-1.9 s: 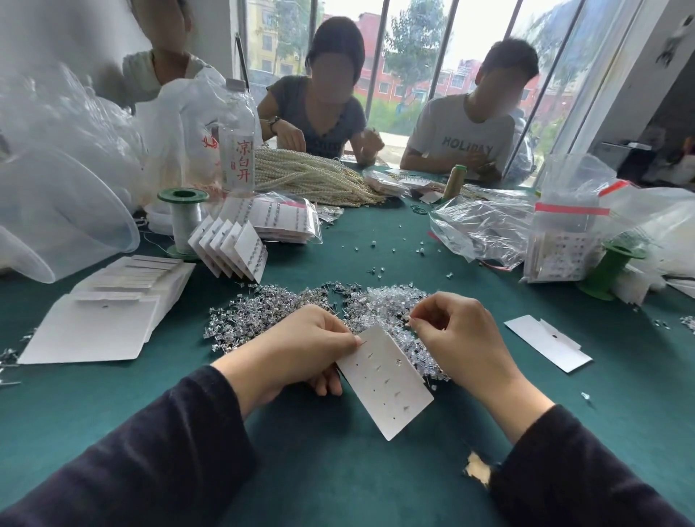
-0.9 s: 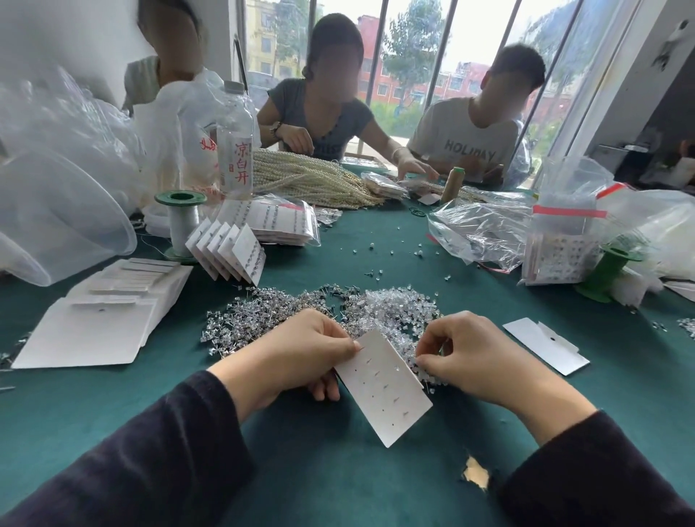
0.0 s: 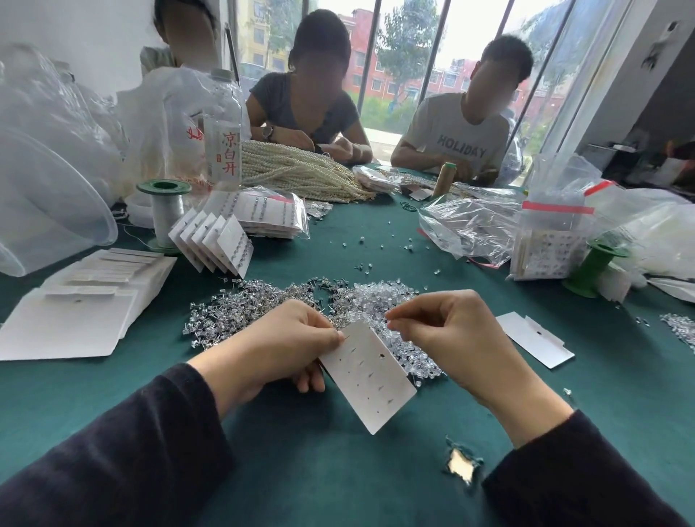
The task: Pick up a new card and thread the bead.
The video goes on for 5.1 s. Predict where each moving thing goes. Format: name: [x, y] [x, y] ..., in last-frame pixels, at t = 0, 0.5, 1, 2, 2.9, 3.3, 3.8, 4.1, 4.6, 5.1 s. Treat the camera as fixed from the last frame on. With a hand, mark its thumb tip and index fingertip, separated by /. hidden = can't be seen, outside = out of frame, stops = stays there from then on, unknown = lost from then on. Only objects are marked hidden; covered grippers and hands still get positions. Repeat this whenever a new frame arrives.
white earring display card: [368, 376] [362, 381] [361, 384] [363, 385] [380, 331] [407, 338] [398, 358] [396, 361] [390, 366] [350, 388]
left hand: [346, 331]/[348, 358] [345, 332]/[350, 357] [339, 339]/[347, 366] [338, 338]/[348, 364] [298, 278]/[304, 295] [239, 335]/[242, 300] [242, 308]/[232, 308] [244, 312]/[241, 298] [292, 301]/[281, 290] [374, 315]/[352, 321]
right hand: [389, 321]/[382, 318] [349, 337]/[343, 338] [351, 338]/[350, 349] [347, 336]/[349, 345] [381, 298]/[377, 297] [406, 281]/[365, 297] [407, 280]/[354, 308] [407, 282]/[353, 311] [390, 292]/[346, 313] [359, 299]/[306, 306]

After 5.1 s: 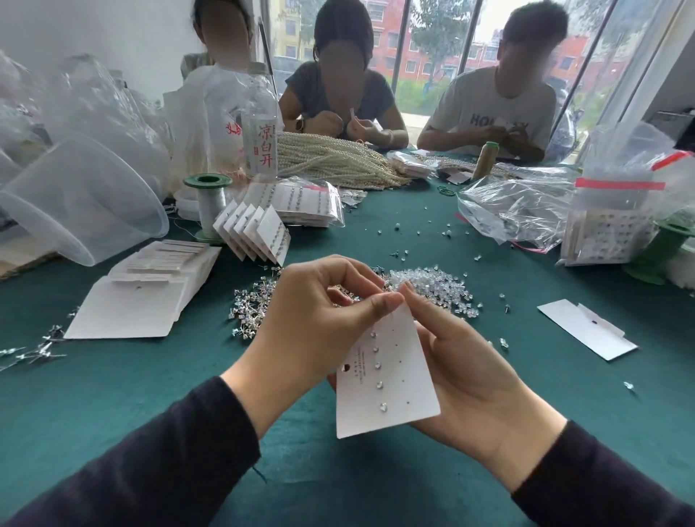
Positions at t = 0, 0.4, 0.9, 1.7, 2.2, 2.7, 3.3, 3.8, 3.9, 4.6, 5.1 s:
white earring display card: [388, 372] [379, 367] [401, 316] [375, 368] [373, 398] [383, 393] [384, 391] [388, 380] [388, 377] [386, 384] [386, 388]
left hand: [411, 299]/[388, 306] [412, 304]/[388, 308] [420, 316]/[418, 310] [395, 298]/[401, 306] [369, 343]/[378, 366] [376, 338]/[386, 361] [374, 336]/[383, 358] [368, 328]/[380, 353] stops
right hand: [396, 284]/[343, 291] [392, 280]/[332, 287] [421, 270]/[391, 303] [397, 301]/[396, 303] [433, 299]/[428, 296] [445, 293]/[446, 309] [431, 300]/[429, 293] [425, 294]/[422, 297] [422, 298]/[419, 300] [380, 322]/[375, 325] [377, 333]/[375, 339]

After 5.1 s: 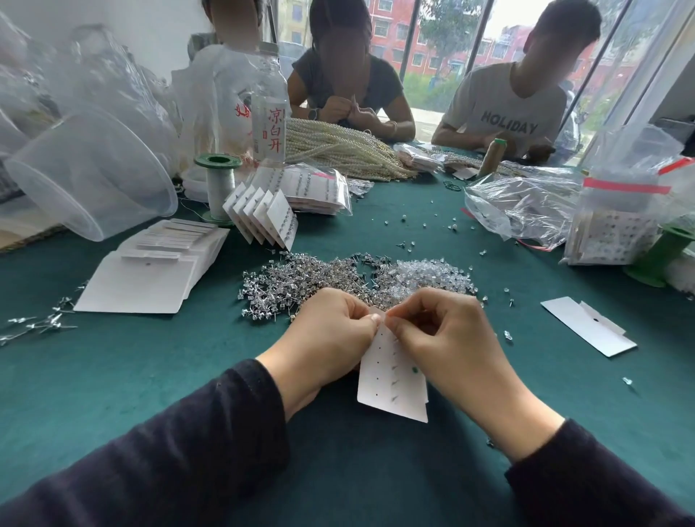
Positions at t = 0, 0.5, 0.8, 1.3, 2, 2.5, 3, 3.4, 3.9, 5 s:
white earring display card: [392, 373] [390, 371] [389, 374] [388, 383] [437, 315] [436, 325] [435, 335] [431, 339] [424, 337] [352, 328]
left hand: [378, 316]/[390, 336] [376, 316]/[389, 333] [377, 315]/[387, 332] [371, 316]/[361, 343] [281, 280]/[284, 283] [358, 284]/[353, 282] [394, 317]/[395, 309] [397, 319]/[399, 308] [401, 315]/[393, 311] [342, 303]/[353, 316]
right hand: [386, 319]/[384, 325] [389, 317]/[384, 321] [388, 317]/[382, 324] [387, 322]/[378, 327] [424, 299]/[404, 281] unknown

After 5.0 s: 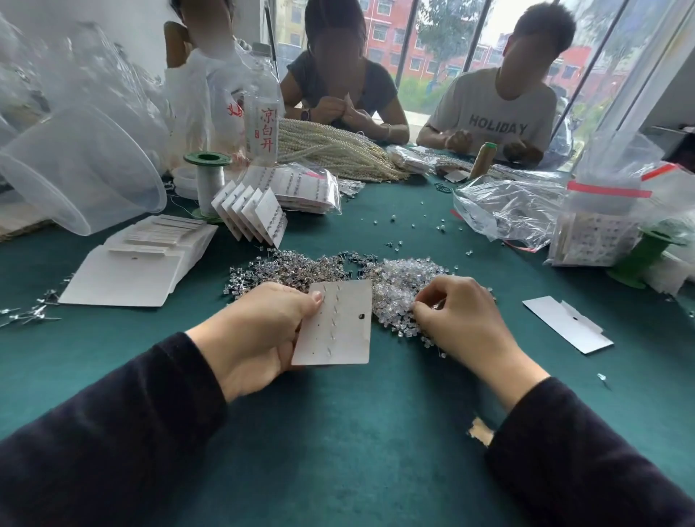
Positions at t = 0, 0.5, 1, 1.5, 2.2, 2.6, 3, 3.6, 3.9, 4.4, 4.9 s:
white earring display card: [335, 323] [342, 330] [358, 340] [361, 344] [354, 355] [351, 360] [350, 362] [347, 367] [346, 363] [376, 315] [396, 305]
left hand: [325, 298]/[335, 311] [333, 310]/[347, 311] [344, 318]/[353, 326] [346, 317]/[347, 319] [348, 316]/[350, 321] [343, 318]/[351, 335] [340, 320]/[348, 335] [337, 319]/[341, 339] [341, 318]/[332, 342] [242, 252]/[248, 245] [260, 240]/[262, 245]
right hand: [416, 301]/[413, 307] [421, 293]/[428, 289] [431, 283]/[429, 281] [377, 294]/[378, 295] [353, 312]/[349, 312] [345, 318]/[340, 321] [349, 322]/[343, 321] [348, 323]/[343, 331] [349, 323]/[347, 340] [375, 286]/[367, 283] [371, 302]/[371, 274]

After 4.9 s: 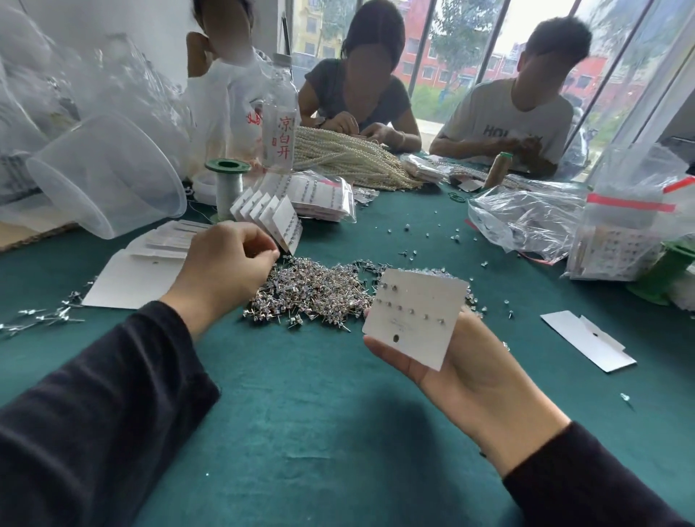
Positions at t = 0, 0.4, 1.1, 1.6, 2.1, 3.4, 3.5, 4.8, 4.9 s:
white earring display card: [415, 317] [419, 323] [410, 330] [399, 329] [363, 329] [376, 333] [376, 333] [365, 348] [365, 349]
left hand: [277, 248]/[279, 252] [386, 298]/[390, 289] [390, 311]/[400, 307] [399, 306]/[394, 323] [348, 326]/[361, 327] [360, 328]/[359, 331] [359, 328]/[360, 329] [359, 330]/[363, 335] [361, 330]/[366, 337]
right hand: [390, 314]/[390, 285] [413, 292]/[370, 284] [400, 304]/[367, 288] [385, 297]/[386, 303] [445, 287]/[432, 278] [445, 295]/[445, 290] [440, 293]/[441, 287] [362, 324]/[354, 327] [362, 325]/[354, 327]

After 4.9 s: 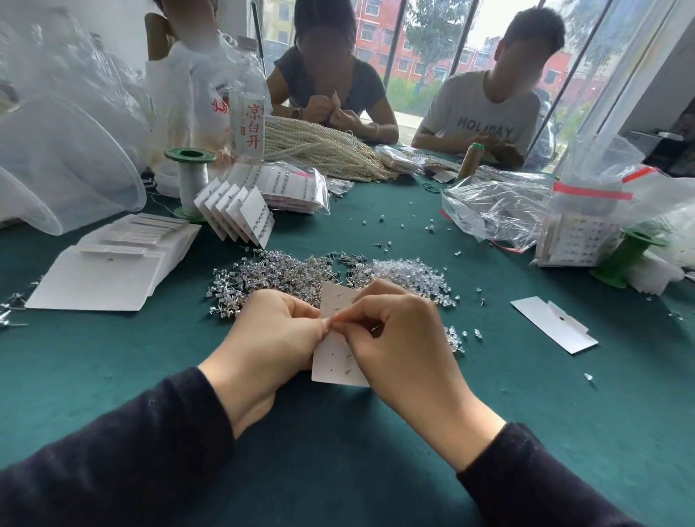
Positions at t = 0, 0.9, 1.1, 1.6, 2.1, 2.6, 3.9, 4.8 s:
white earring display card: [338, 342] [327, 342] [325, 341] [325, 332] [326, 328] [327, 294] [366, 301] [364, 313]
left hand: [334, 323]/[339, 330] [327, 318]/[334, 329] [325, 313]/[336, 334] [323, 304]/[333, 323] [322, 304]/[334, 325] [319, 300]/[322, 325] [332, 279]/[333, 276] [354, 295]/[348, 295]
right hand: [334, 318]/[326, 320] [334, 318]/[330, 324] [331, 317]/[329, 325] [329, 308]/[326, 315] [325, 311]/[332, 325] [327, 308]/[329, 323] [359, 301]/[336, 280] [345, 296]/[347, 292]

